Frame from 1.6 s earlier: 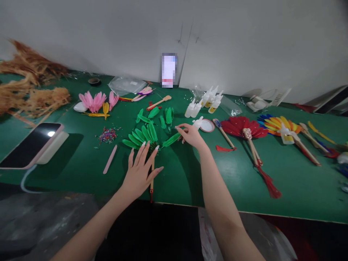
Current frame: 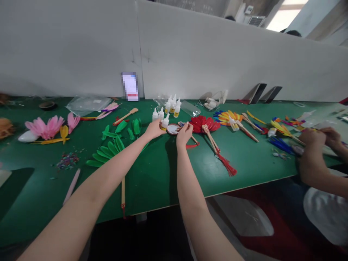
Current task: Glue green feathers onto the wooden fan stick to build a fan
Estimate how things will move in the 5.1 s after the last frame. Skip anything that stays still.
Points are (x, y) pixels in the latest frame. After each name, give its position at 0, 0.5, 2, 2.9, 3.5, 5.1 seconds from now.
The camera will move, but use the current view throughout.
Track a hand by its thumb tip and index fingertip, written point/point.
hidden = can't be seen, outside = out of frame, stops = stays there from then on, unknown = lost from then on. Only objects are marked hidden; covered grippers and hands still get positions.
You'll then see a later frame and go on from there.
left hand: (166, 134)/(164, 126) (167, 135)/(165, 128) (167, 135)/(167, 128) (166, 136)/(165, 128) (166, 136)/(164, 129) (168, 126)/(167, 124)
right hand: (189, 123)/(185, 124) (168, 121)/(170, 119) (165, 121)/(164, 123) (166, 121)/(164, 122) (166, 120)/(164, 120) (168, 118)/(164, 118)

